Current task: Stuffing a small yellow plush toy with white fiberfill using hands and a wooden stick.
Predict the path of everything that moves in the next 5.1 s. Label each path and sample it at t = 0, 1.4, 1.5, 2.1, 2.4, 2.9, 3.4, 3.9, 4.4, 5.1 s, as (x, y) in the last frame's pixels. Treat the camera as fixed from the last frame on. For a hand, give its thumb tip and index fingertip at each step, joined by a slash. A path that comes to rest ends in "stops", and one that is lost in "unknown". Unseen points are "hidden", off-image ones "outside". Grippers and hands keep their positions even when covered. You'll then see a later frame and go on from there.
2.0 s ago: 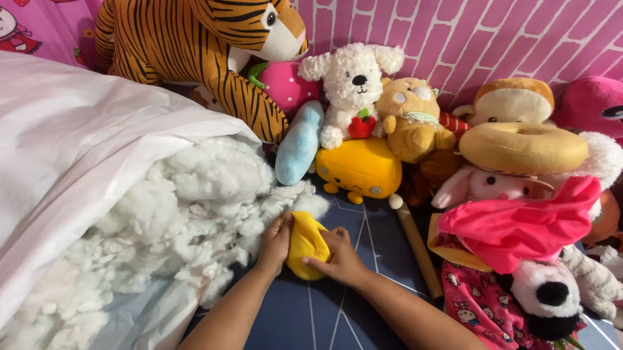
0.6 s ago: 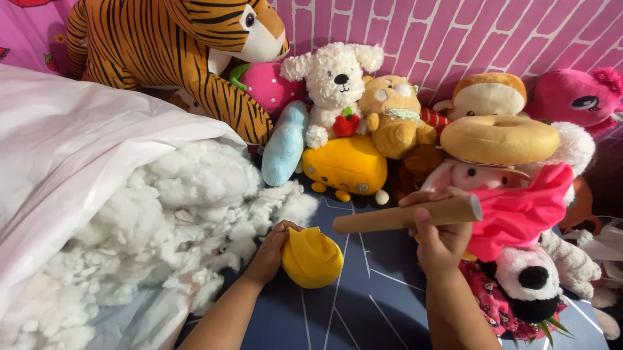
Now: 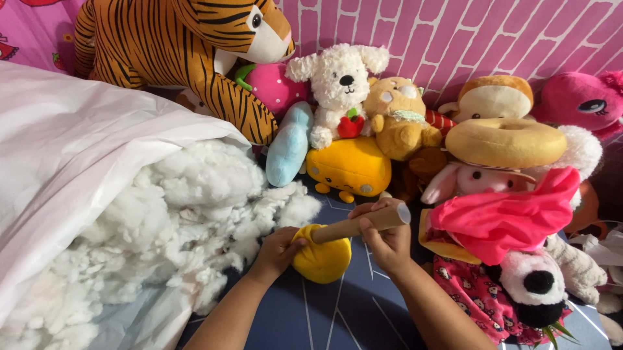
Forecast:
small yellow plush toy shell: (321, 257) (314, 270) (317, 265) (308, 266) (313, 265) (315, 263) (303, 266) (307, 263) (313, 259) (306, 256)
brown wooden stick: (360, 224) (343, 243) (358, 243) (333, 245) (350, 248) (346, 240) (326, 249) (336, 241) (350, 238) (341, 238)
left hand: (306, 239)/(309, 237) (307, 251)/(304, 245) (305, 250)/(304, 243) (305, 248)/(301, 242) (308, 253)/(303, 246) (305, 253)/(307, 241) (302, 251)/(299, 246) (305, 253)/(299, 246) (305, 253)/(305, 243) (297, 248)/(294, 240)
right hand: (363, 217)/(373, 208) (337, 248)/(341, 229) (354, 243)/(369, 225) (321, 250)/(327, 233) (344, 251)/(350, 231) (337, 244)/(332, 229) (311, 258)/(318, 239) (327, 252)/(329, 231) (342, 238)/(341, 229) (334, 241)/(341, 226)

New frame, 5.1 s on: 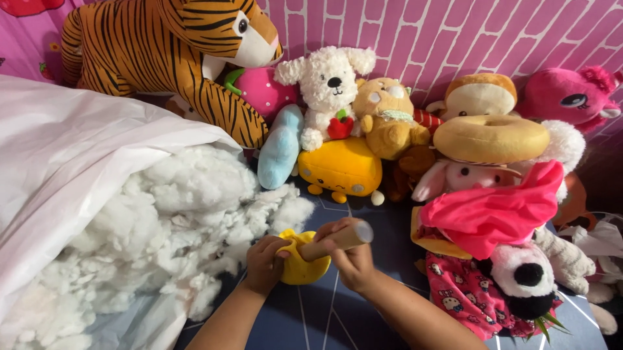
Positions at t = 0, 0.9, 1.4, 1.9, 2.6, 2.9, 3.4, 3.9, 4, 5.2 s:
brown wooden stick: (335, 241) (332, 239) (337, 246) (326, 242) (332, 238) (340, 240) (380, 207) (338, 235) stops
left hand: (293, 252)/(290, 244) (293, 248)/(288, 244) (293, 250)/(292, 245) (301, 254)/(295, 247) (296, 252)/(293, 243) (297, 254)/(293, 243) (287, 253)/(292, 241) (284, 245)/(288, 236) (284, 244)/(287, 235) (286, 240)/(290, 234)
right hand: (329, 244)/(335, 229) (315, 242)/(318, 230) (335, 241)/(342, 225) (316, 246)/(318, 235) (317, 239)/(321, 228) (327, 236)/(327, 227) (381, 202)/(392, 189) (363, 242)/(337, 237) (360, 239)/(339, 238) (310, 228)/(308, 227)

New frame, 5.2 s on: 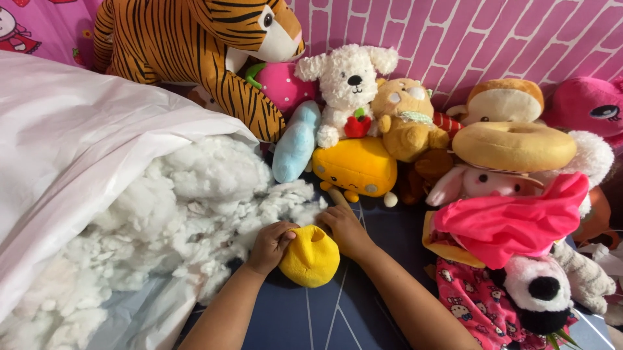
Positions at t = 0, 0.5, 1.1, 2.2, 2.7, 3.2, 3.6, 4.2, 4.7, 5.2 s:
small yellow plush toy shell: (310, 257) (312, 262) (308, 265) (298, 271) (300, 262) (304, 262) (300, 264) (308, 251) (303, 255) (305, 249)
white fiberfill clump: (310, 211) (312, 217) (300, 233) (297, 237) (300, 232) (302, 232) hidden hidden hidden hidden
left hand: (296, 233)/(300, 227) (302, 222)/(311, 231) (299, 236)/(298, 219) (292, 236)/(298, 228) (290, 227)/(295, 227) (291, 232)/(295, 231) (294, 236)/(301, 237) (296, 220)/(304, 237) (303, 223)/(311, 233) (290, 217)/(299, 220)
right hand: (320, 223)/(319, 222) (330, 238)/(326, 220) (319, 241)/(307, 228) (298, 287)/(311, 270) (292, 272)/(308, 260) (303, 242)/(308, 239) (293, 287)/(311, 269) (300, 259)/(319, 251) (294, 271)/(314, 263) (298, 252)/(315, 237)

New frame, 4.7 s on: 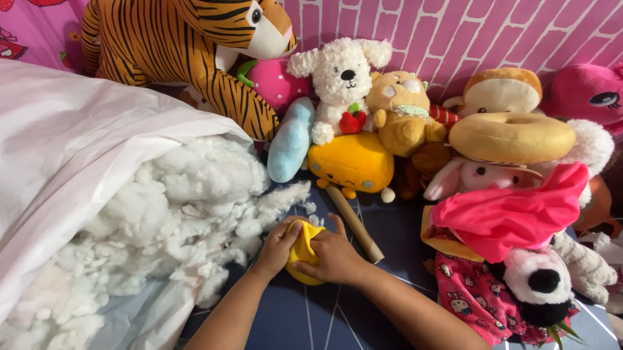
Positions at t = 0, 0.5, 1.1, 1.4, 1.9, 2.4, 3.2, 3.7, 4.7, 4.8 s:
small yellow plush toy shell: (304, 251) (306, 244) (309, 251) (307, 250) (310, 264) (304, 259) (312, 265) (311, 266) (316, 254) (316, 254)
brown wooden stick: (354, 223) (354, 223) (353, 222) (388, 193) (343, 224) (333, 243) (337, 232) (337, 233) (352, 232) (355, 232)
left hand: (304, 218)/(312, 228) (290, 212)/(300, 215) (295, 216)/(301, 218) (290, 215)/(298, 215) (304, 223)/(310, 230) (297, 221)/(302, 226) (300, 232)/(312, 233) (299, 237)/(311, 233) (297, 227)/(307, 228) (296, 227)/(306, 228)
right hand: (296, 267)/(315, 258) (299, 248)/(316, 232) (344, 227)/(354, 201) (373, 202)/(370, 195) (322, 236)/(328, 227) (309, 246)/(320, 236) (321, 233)/(326, 228) (327, 233)/(324, 230) (339, 225)/(344, 222) (342, 226)/(349, 220)

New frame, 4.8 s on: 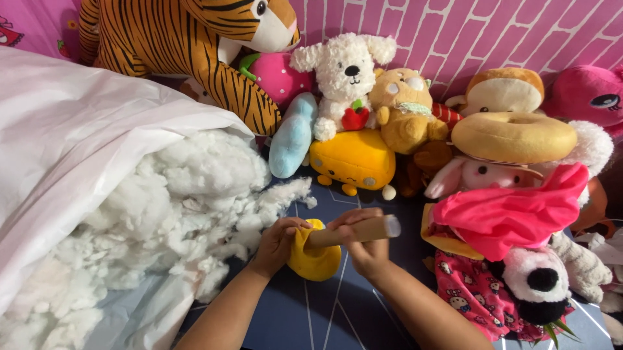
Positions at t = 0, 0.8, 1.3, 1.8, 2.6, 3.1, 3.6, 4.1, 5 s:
small yellow plush toy shell: (313, 254) (314, 254) (303, 258) (288, 252) (305, 258) (311, 250) (289, 252) (292, 248) (296, 247)
brown wooden stick: (352, 232) (339, 231) (384, 203) (357, 231) (371, 226) stops
white fiberfill tuft: hidden hidden hidden (289, 194) (289, 194) (289, 194) (289, 194) (292, 184) (324, 238)
left hand: (294, 227)/(304, 228) (297, 226)/(302, 228) (279, 221)/(290, 231) (254, 212)/(266, 222) (290, 222)/(299, 231) (315, 254)/(308, 216) (277, 243)/(285, 222) (283, 239)/(285, 220) (294, 234)/(290, 222)
right hand: (340, 226)/(347, 220) (326, 238)/(325, 237) (401, 180)/(402, 172) (333, 232)/(342, 210) (316, 252)/(303, 259) (318, 240)/(315, 235) (319, 204)/(320, 193) (308, 183)/(305, 168) (328, 247)/(329, 230)

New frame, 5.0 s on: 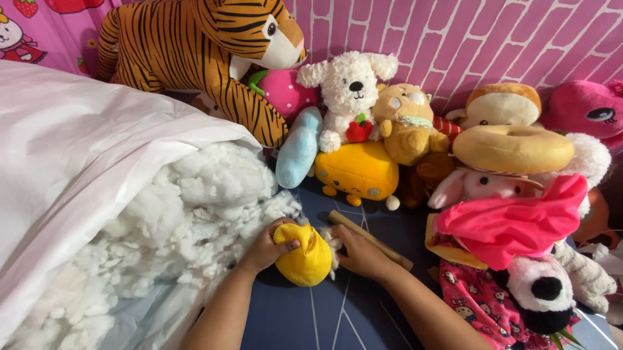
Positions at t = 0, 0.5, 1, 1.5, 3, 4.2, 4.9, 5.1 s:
small yellow plush toy shell: (304, 255) (315, 259) (317, 265) (319, 260) (308, 248) (311, 255) (319, 251) (320, 253)
white fiberfill tuft: (332, 246) (336, 227) (324, 245) (328, 232) (312, 229) hidden hidden hidden
left hand: (302, 242)/(298, 230) (305, 229)/(313, 237) (317, 227)/(320, 249) (311, 225)/(320, 229) (277, 217)/(300, 217) (296, 225)/(314, 224) (304, 229)/(312, 228) (300, 227)/(309, 227)
right hand: (335, 255)/(336, 238) (339, 247)/(334, 232) (327, 254)/(329, 242) (329, 246)/(330, 236) (317, 251)/(325, 228) (308, 268)/(311, 254) (334, 228)/(330, 216) (358, 231)/(360, 203)

